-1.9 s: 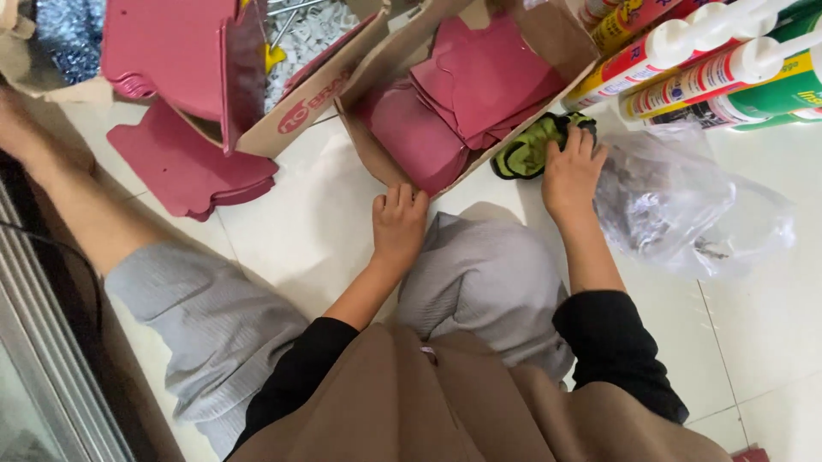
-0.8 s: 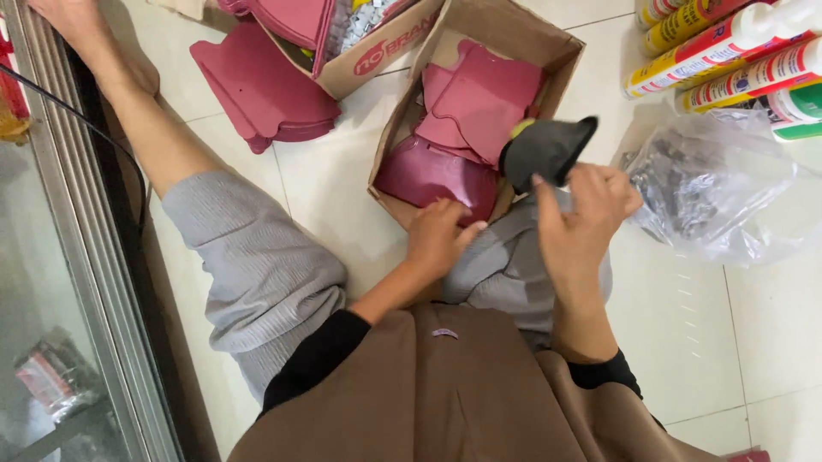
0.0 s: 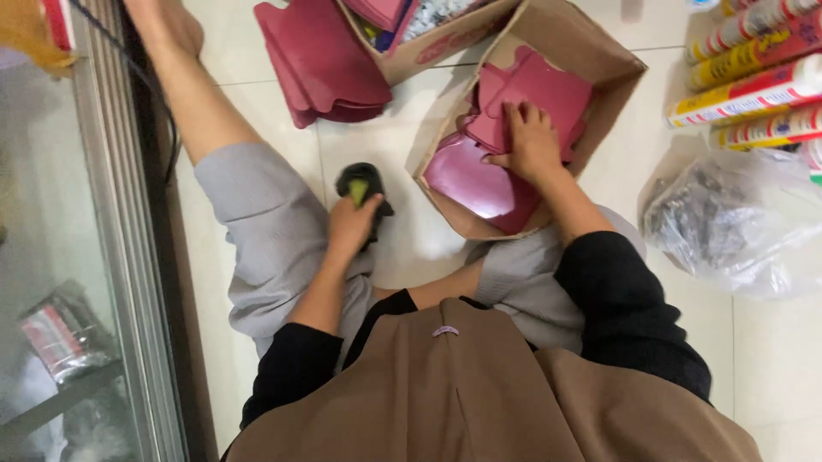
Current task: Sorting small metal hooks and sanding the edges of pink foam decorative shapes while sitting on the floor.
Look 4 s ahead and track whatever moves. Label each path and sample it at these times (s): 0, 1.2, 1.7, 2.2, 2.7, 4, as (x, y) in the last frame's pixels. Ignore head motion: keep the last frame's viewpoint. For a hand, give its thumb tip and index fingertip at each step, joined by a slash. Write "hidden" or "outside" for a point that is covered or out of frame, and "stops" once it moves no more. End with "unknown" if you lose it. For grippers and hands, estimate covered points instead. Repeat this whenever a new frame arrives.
dark grey and green cloth: (361, 193) (374, 208) (341, 180) (341, 176) (353, 176) (350, 167)
small bunch of pink shaped sheets: (516, 110) (416, 171) (425, 139) stops
thick stack of pink shaped sheets: (478, 182) (478, 182) (478, 182) (517, 137) (521, 136) (435, 189)
pink shaped sheet: hidden (581, 58) (581, 58) (581, 58) (581, 58) (570, 74)
left hand: (383, 194)/(365, 201) (366, 186)/(373, 189) (372, 168)/(352, 176) (367, 177)/(363, 176) (378, 185)/(377, 187) (355, 166)/(346, 159)
right hand: (490, 165)/(507, 104) (498, 205)/(442, 178) (453, 182)/(451, 176) (529, 121)/(565, 95) (537, 121)/(562, 117) (563, 95)/(621, 52)

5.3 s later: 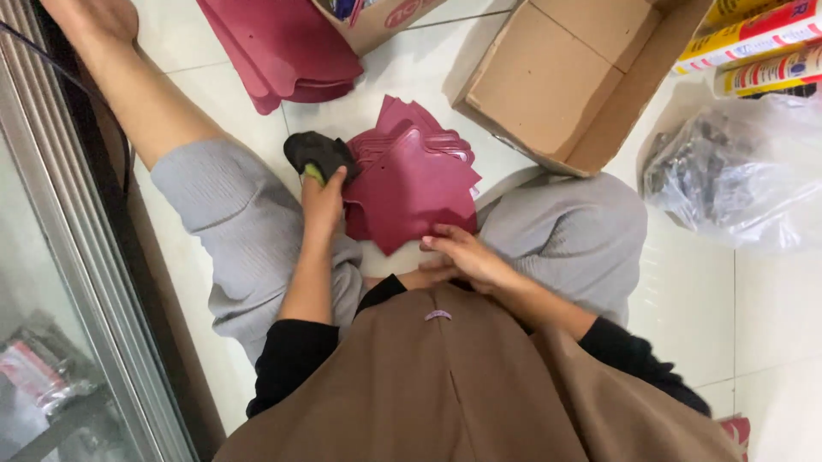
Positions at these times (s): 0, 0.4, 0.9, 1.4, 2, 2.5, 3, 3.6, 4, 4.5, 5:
open brown cardboard box: (578, 74) (580, 69) (604, 81) (573, 79) stops
dark grey and green cloth: (319, 157) (320, 159) (320, 160) (320, 157) (357, 166) (352, 155) (447, 197) (448, 222) (430, 184) (417, 167) (436, 152)
pink shaped sheet: (411, 193) (411, 193) (411, 193) (411, 193) (422, 213) (448, 216) (440, 318) stops
left hand: (345, 162)/(324, 160) (347, 169)/(331, 170) (352, 168)/(336, 170) (350, 166)/(334, 168) (346, 185)/(345, 157) (331, 178)/(329, 183) (408, 266)/(423, 240) (380, 286)/(391, 266) (377, 194)/(371, 178) (367, 204)/(370, 194) (352, 174)/(342, 168)
right hand: (422, 238)/(433, 228) (541, 167)/(531, 152) (546, 157)/(553, 130) (526, 167)/(526, 147) (399, 229)/(398, 141) (420, 197)/(411, 140) (456, 250)/(456, 161) (526, 253)/(530, 240) (512, 182)/(506, 162) (483, 173)/(467, 158) (512, 139)/(516, 135)

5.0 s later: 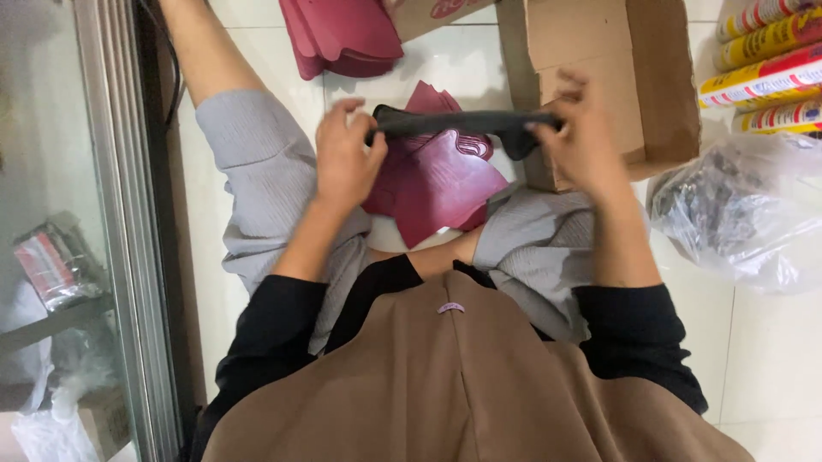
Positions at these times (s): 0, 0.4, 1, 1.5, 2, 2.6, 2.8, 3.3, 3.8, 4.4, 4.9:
dark grey and green cloth: (460, 127) (440, 148) (423, 169) (527, 135) (489, 147) (415, 148) (402, 154) (437, 111) (413, 109) (402, 163) (408, 168)
pink shaped sheet: (434, 186) (434, 186) (434, 186) (434, 186) (464, 179) (380, 116) (347, 123) (275, 150) (279, 122) (309, 91) (339, 45)
left hand: (379, 134)/(371, 126) (431, 143)/(441, 152) (408, 172)/(414, 158) (415, 163)/(397, 159) (418, 198)/(395, 170) (418, 163)/(413, 140) (389, 150)/(412, 148) (388, 158)/(409, 150) (376, 141)/(417, 128) (371, 133)/(413, 127) (355, 119)/(403, 110)
right hand: (532, 126)/(536, 124) (452, 164)/(457, 139) (422, 177)/(450, 119) (533, 118)/(524, 119) (486, 139)/(480, 131) (402, 181)/(428, 130) (387, 190)/(411, 142) (422, 130)/(438, 82) (393, 142)/(397, 96) (394, 194)/(391, 165) (407, 195)/(397, 171)

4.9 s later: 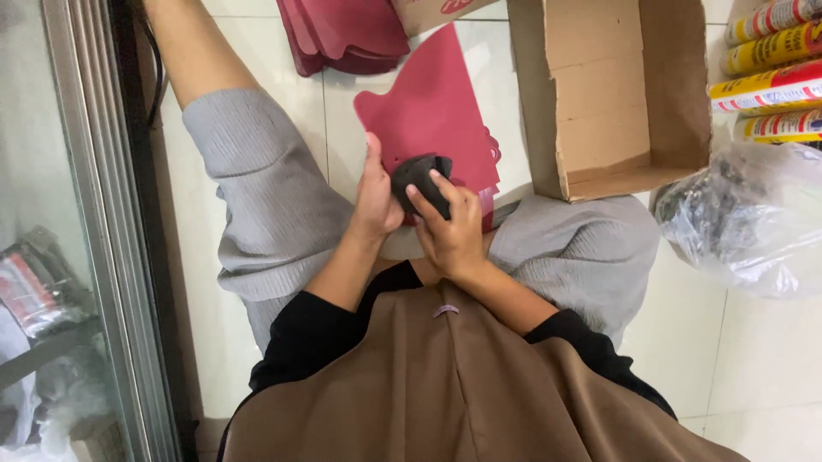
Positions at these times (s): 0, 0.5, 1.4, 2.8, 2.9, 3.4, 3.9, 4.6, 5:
dark grey and green cloth: (420, 185) (503, 175) (422, 181) (420, 118) (418, 116) (435, 172) (522, 176) (620, 102) (564, 109)
pink shaped sheet: (426, 126) (410, 117) (409, 122) (468, 188) (469, 189) (427, 146) (400, 139) (654, 31) (579, 48)
left hand: (363, 133)/(413, 123) (341, 122)/(385, 110) (354, 132)/(420, 125) (399, 152)/(463, 150) (390, 151)/(457, 146) (367, 139)/(442, 141) (333, 125)/(395, 127) (411, 152)/(386, 129) (419, 177)/(399, 132)
right hand: (418, 212)/(409, 189) (522, 155)/(503, 138) (415, 192)/(406, 164) (404, 152)/(402, 106) (403, 151)/(401, 107) (422, 205)/(429, 168) (529, 168)/(539, 136) (674, 70)/(648, 87) (589, 76)/(569, 98)

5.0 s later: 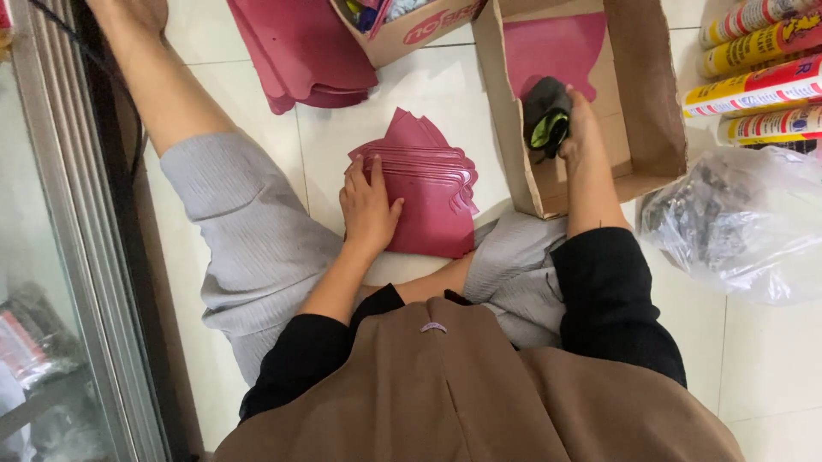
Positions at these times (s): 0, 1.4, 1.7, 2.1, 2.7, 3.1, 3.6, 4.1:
dark grey and green cloth: (546, 118) (488, 152) (388, 188) (371, 206) (362, 218) (366, 229) (374, 241) (484, 223)
pink shaped sheet: (421, 210) (411, 204) (402, 228) (422, 210) (415, 208) (400, 201) (381, 191) (401, 184)
left hand: (399, 199)/(376, 157) (364, 167)/(368, 168) (347, 187)/(376, 184) (342, 181)/(395, 174) (319, 182)/(385, 185) (313, 174)/(378, 174) (280, 169)/(329, 175) (292, 159)/(341, 164)
right hand: (567, 85)/(551, 106) (495, 148)/(515, 115) (372, 220)/(367, 186) (355, 240)/(351, 205) (361, 250)/(349, 229) (361, 258)/(347, 240) (372, 269)/(354, 257) (488, 181)/(483, 165)

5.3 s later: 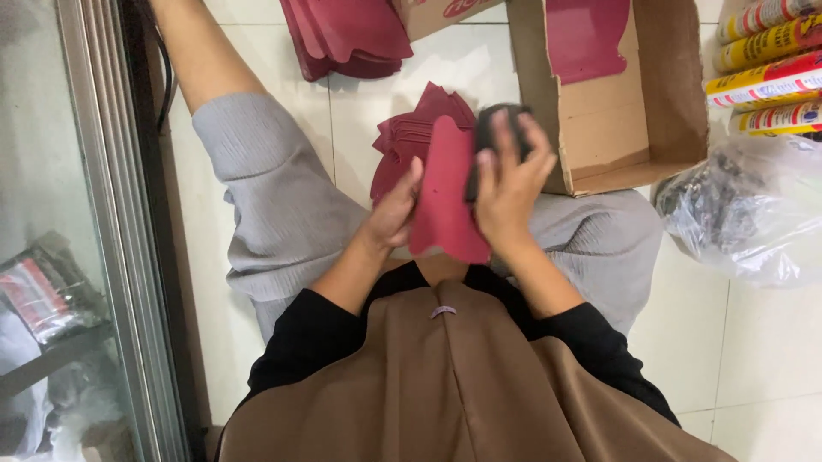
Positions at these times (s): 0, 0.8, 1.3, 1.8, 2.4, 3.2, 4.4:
dark grey and green cloth: (498, 144) (520, 116) (472, 131) (463, 156) (509, 171) (652, 132) (562, 118)
pink shaped sheet: (452, 193) (463, 182) (455, 157) (427, 141) (392, 118) (690, 41) (578, 42)
left hand: (421, 157)/(462, 164) (418, 162)/(462, 162) (405, 144)/(455, 160) (378, 135)/(417, 134) (360, 136)/(378, 123) (426, 159)/(395, 106) (426, 157)/(390, 120)
right hand: (486, 152)/(494, 117) (517, 119)/(535, 87) (445, 158)/(464, 115) (455, 172)/(456, 139) (518, 169)/(518, 145) (704, 100)/(687, 120) (565, 78)/(569, 87)

